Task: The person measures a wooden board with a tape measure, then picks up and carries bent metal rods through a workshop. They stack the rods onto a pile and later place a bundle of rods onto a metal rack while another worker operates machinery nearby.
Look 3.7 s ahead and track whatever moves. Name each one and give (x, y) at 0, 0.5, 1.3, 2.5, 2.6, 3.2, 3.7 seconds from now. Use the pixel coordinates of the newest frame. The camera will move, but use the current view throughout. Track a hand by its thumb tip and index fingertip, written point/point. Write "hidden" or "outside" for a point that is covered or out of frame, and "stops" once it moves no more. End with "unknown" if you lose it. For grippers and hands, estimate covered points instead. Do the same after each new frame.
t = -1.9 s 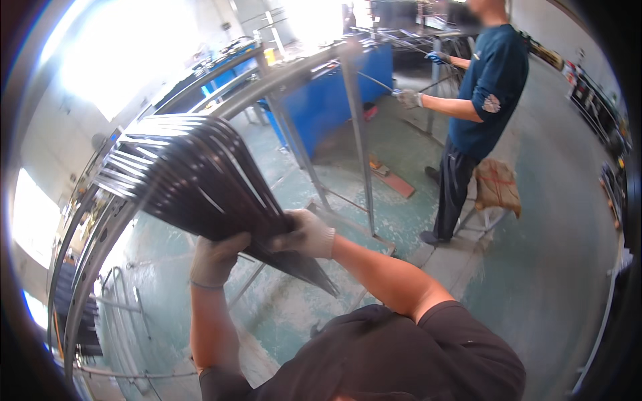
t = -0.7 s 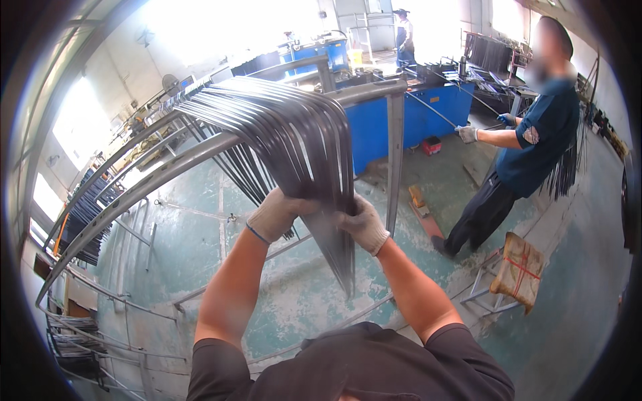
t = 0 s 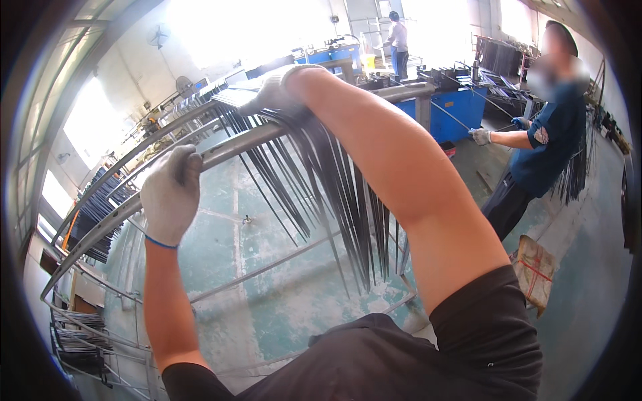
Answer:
bundle of bent black metal rods: (326, 160) (364, 151) (326, 151) (308, 174) (330, 165) (358, 143) (372, 148)
left hand: (192, 161)/(189, 156) (189, 160)/(185, 158) (167, 160)/(166, 161) (304, 149)/(310, 135) (324, 153)/(318, 135) (279, 184)/(263, 168) (273, 200)/(257, 184)
right hand: (243, 113)/(265, 98) (279, 101)/(299, 88) (307, 101)/(316, 101) (323, 100)/(315, 102) (331, 102)/(319, 102) (331, 98)/(326, 88) (335, 99)/(331, 89)

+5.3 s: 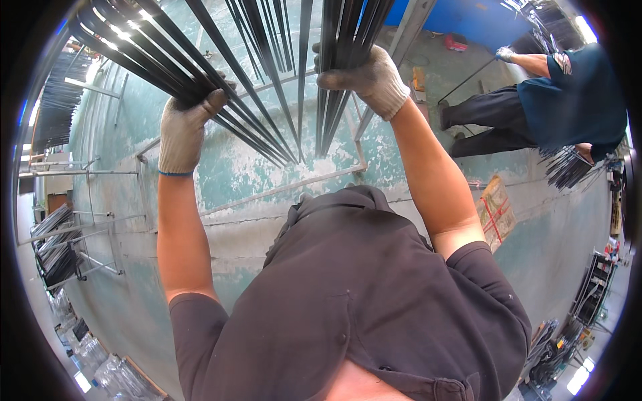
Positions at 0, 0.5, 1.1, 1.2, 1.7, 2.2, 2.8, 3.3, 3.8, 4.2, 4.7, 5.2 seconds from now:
bundle of bent black metal rods: (336, 35) (337, 36) (344, 34) (306, 25) outside stops
left hand: (224, 89)/(223, 81) (232, 89)/(232, 83) (244, 102)/(241, 96) (247, 123)/(244, 114) (264, 216)/(262, 213) (275, 184)/(275, 180) (275, 189)/(276, 190) (272, 189)/(275, 190) (271, 191)/(277, 190) (272, 192)/(279, 191) (272, 193)/(280, 190) (280, 191)/(281, 192)
right hand: (324, 83)/(324, 57) (325, 75)/(326, 60) (335, 66)/(339, 58) (336, 88)/(346, 60) (393, 181)/(400, 181) (398, 196)/(403, 199) (392, 205)/(397, 208) stops

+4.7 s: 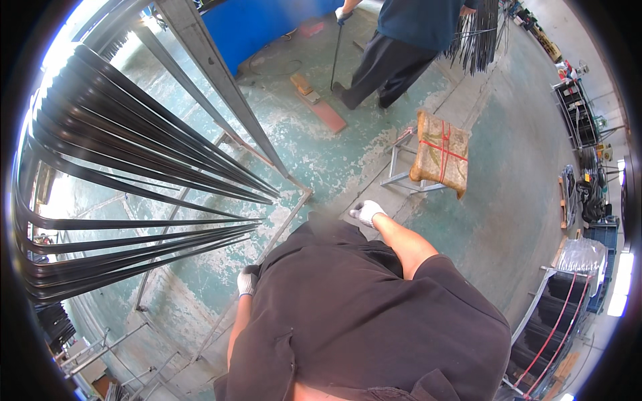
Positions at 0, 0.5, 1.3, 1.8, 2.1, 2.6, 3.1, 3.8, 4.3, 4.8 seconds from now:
left hand: (252, 273)/(256, 266) (256, 267)/(258, 266) stops

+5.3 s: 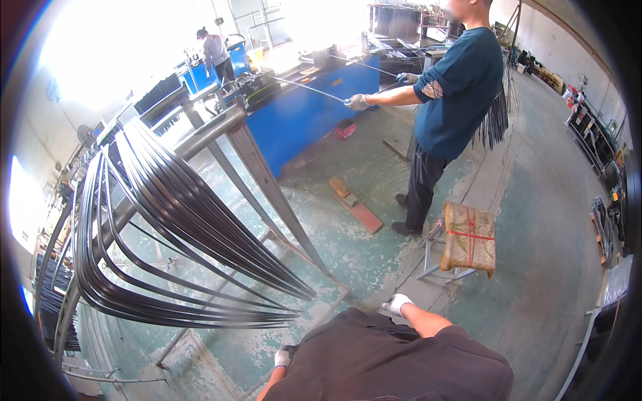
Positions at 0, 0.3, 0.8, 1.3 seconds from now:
left hand: (292, 347)/(294, 347) (293, 347)/(295, 347) (293, 347)/(292, 348) (308, 352)/(306, 351)
right hand: (382, 306)/(388, 305) (381, 305)/(387, 304) (379, 306)/(385, 304) (399, 308)/(405, 304)

